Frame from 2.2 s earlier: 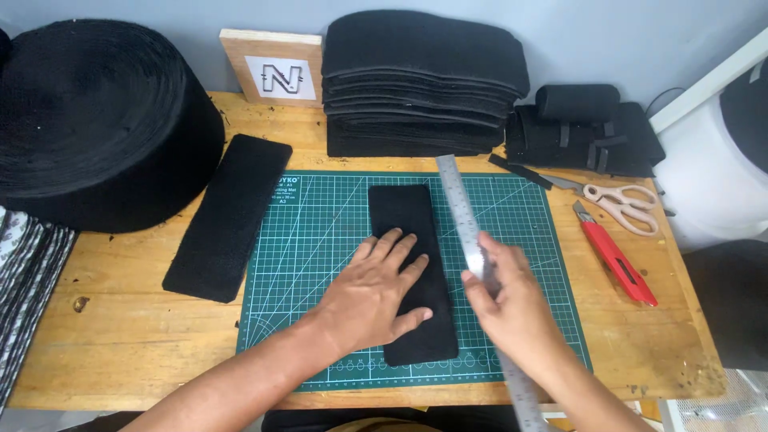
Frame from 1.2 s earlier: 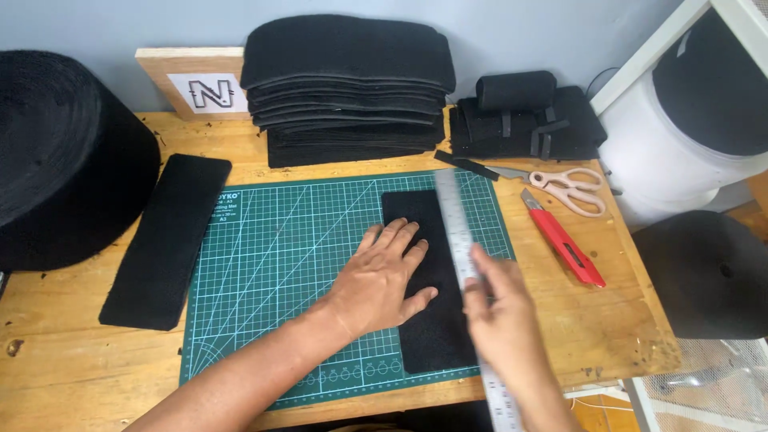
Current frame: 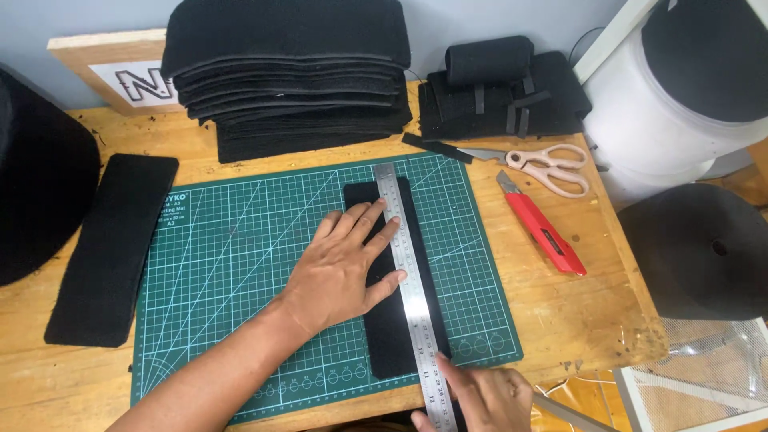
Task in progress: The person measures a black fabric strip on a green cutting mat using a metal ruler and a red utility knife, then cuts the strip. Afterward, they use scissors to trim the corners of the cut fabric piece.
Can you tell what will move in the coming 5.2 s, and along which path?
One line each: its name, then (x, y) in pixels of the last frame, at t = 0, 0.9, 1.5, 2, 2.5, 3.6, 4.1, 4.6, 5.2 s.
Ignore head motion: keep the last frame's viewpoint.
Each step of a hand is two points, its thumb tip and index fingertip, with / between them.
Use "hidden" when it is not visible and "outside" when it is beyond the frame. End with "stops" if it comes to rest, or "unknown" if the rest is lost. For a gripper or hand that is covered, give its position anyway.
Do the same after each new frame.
left hand: (404, 275)/(397, 220) (414, 281)/(406, 217) (418, 280)/(411, 217) (422, 282)/(408, 217) (426, 290)/(408, 218) (427, 294)/(408, 217) (425, 297)/(408, 218) (427, 306)/(408, 217) (427, 308)/(406, 218)
right hand: (414, 409)/(441, 358) (431, 398)/(446, 359) (432, 398)/(448, 356) (432, 399)/(449, 357) (430, 401)/(452, 369) (433, 399)/(452, 368) (432, 400)/(451, 367) (433, 402)/(451, 366) (448, 392)/(439, 353)

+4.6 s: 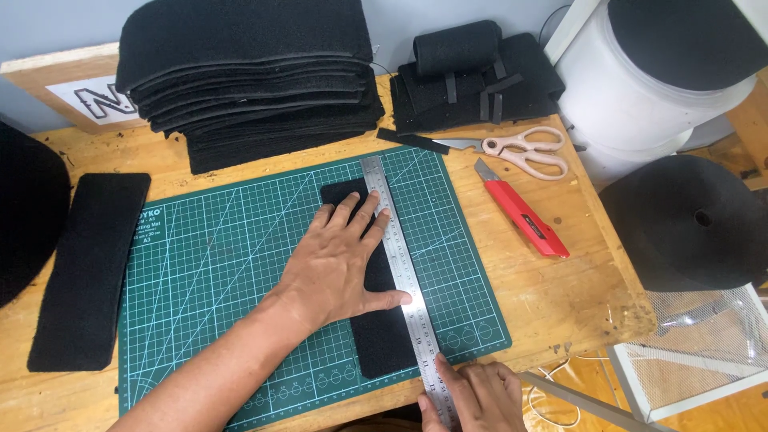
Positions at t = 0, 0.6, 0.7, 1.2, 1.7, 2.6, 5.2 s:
red utility knife: (521, 211) (521, 211) (521, 211) (521, 211) (521, 211) (507, 207) (516, 233)
left hand: (411, 301)/(386, 213) (412, 303)/(385, 214) (413, 303)/(385, 213) (417, 321)/(392, 215) (417, 336)/(393, 217) (417, 336)/(391, 215) (420, 330)/(394, 210)
right hand: (424, 396)/(439, 359) (438, 385)/(426, 347) (435, 382)/(425, 346) (440, 385)/(424, 346) (433, 382)/(423, 348) (505, 229)/(518, 200) (439, 413)/(445, 373)

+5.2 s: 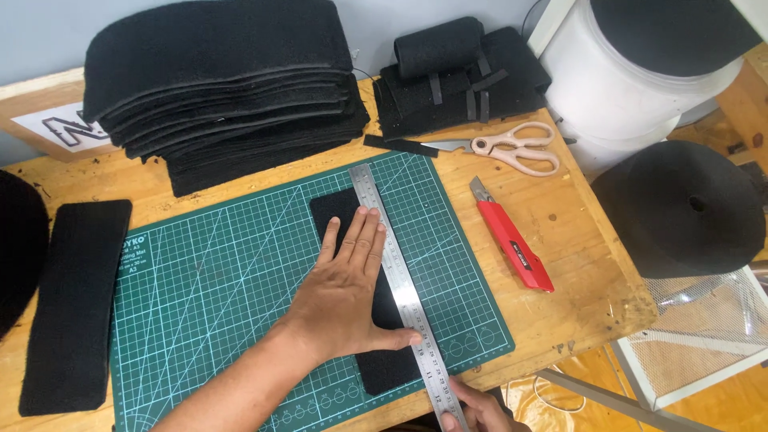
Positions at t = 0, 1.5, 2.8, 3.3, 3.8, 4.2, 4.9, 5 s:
red utility knife: (511, 238) (511, 238) (402, 236) (396, 232) (396, 230) (392, 231) stops
right hand: (445, 423)/(449, 382) (474, 369)/(489, 330) (406, 250)/(408, 215) (400, 243)/(401, 212) (399, 241)/(401, 208) (395, 242)/(392, 201) (388, 244)/(386, 200) (390, 245)/(387, 200)

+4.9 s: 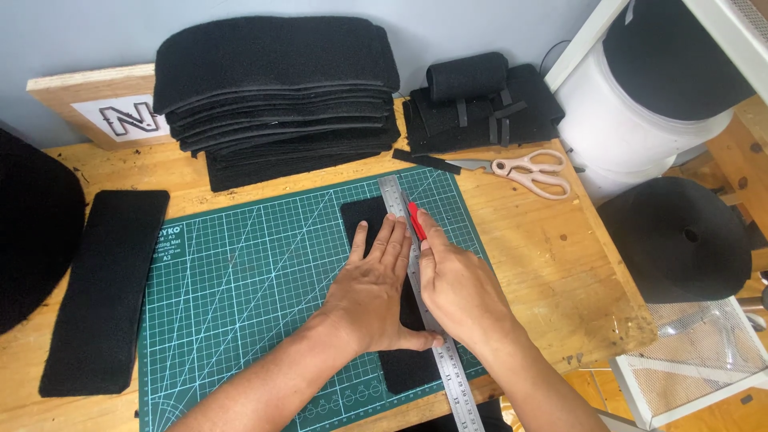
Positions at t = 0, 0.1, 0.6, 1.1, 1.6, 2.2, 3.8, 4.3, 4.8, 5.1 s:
red utility knife: (422, 234) (422, 234) (421, 235) (422, 238) (429, 253) (440, 282) hidden hidden (517, 428) (474, 293)
right hand: (423, 247)/(420, 208) (424, 249)/(420, 208) (426, 251)/(422, 211) (428, 258)/(425, 217) (438, 281)/(431, 235) (449, 312)/(442, 261) unknown

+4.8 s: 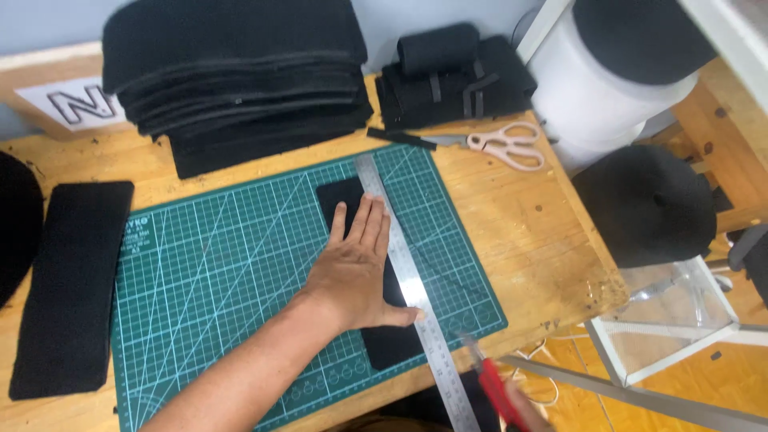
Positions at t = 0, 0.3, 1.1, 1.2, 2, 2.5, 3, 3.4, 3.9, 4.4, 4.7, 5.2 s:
metal ruler: (412, 286) (410, 283) (407, 280) (406, 281) (408, 282) (409, 283) (408, 286) (408, 284) (397, 282) stops
red utility knife: (499, 394) (452, 265) (400, 214) (400, 214) (401, 226) (419, 265) (467, 218) (472, 189) (486, 199) (486, 199) (479, 191) (484, 193)
left hand: (421, 322)/(389, 211) (421, 323)/(389, 210) (415, 323)/(382, 218) (414, 321)/(382, 217) (419, 321)/(388, 213) (420, 318)/(387, 212) (421, 321)/(383, 217) (421, 323)/(382, 219) (411, 319)/(367, 218) (402, 286)/(368, 221) (383, 249)/(358, 190) (381, 253)/(353, 192)
right hand: (517, 369)/(498, 376) (453, 300)/(455, 247) (397, 232)/(398, 193) (397, 233)/(397, 194) (397, 248)/(400, 204) (417, 299)/(418, 244) (471, 250)/(464, 211) (439, 227)/(445, 203) (407, 208)/(412, 203) (402, 207)/(413, 203) (459, 209)/(483, 183) (480, 209)/(490, 196)

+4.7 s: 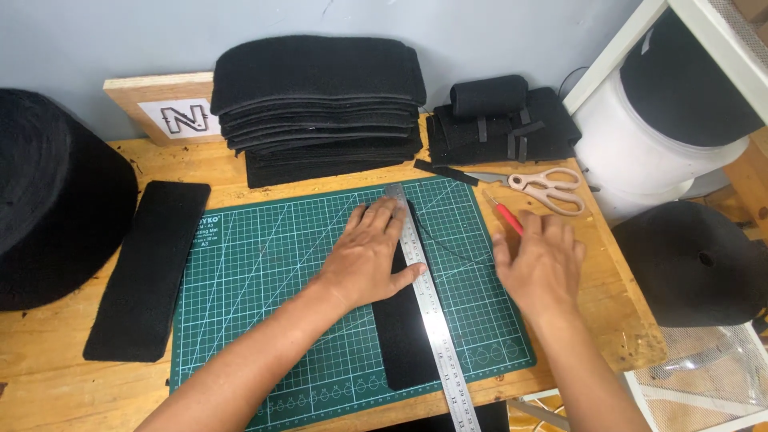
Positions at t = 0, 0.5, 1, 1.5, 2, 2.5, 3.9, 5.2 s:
metal ruler: (430, 306) (430, 302) (430, 300) (429, 298) (428, 296) (428, 298) (428, 302) (417, 318)
red utility knife: (518, 228) (524, 230) (479, 257) (445, 248) (432, 238) (429, 238) (431, 257) (500, 231)
left hand: (424, 271)/(405, 214) (421, 274)/(400, 215) (427, 271)/(406, 208) (426, 273)/(406, 207) (425, 268)/(405, 207) (423, 268)/(406, 207) (424, 275)/(406, 209) (377, 273)/(361, 223)
right hand: (497, 243)/(523, 221) (518, 245)/(529, 234) (474, 281)/(484, 253) (438, 275)/(456, 233) (426, 265)/(443, 226) (423, 264)/(440, 224) (424, 286)/(436, 242) (472, 257)/(481, 257)

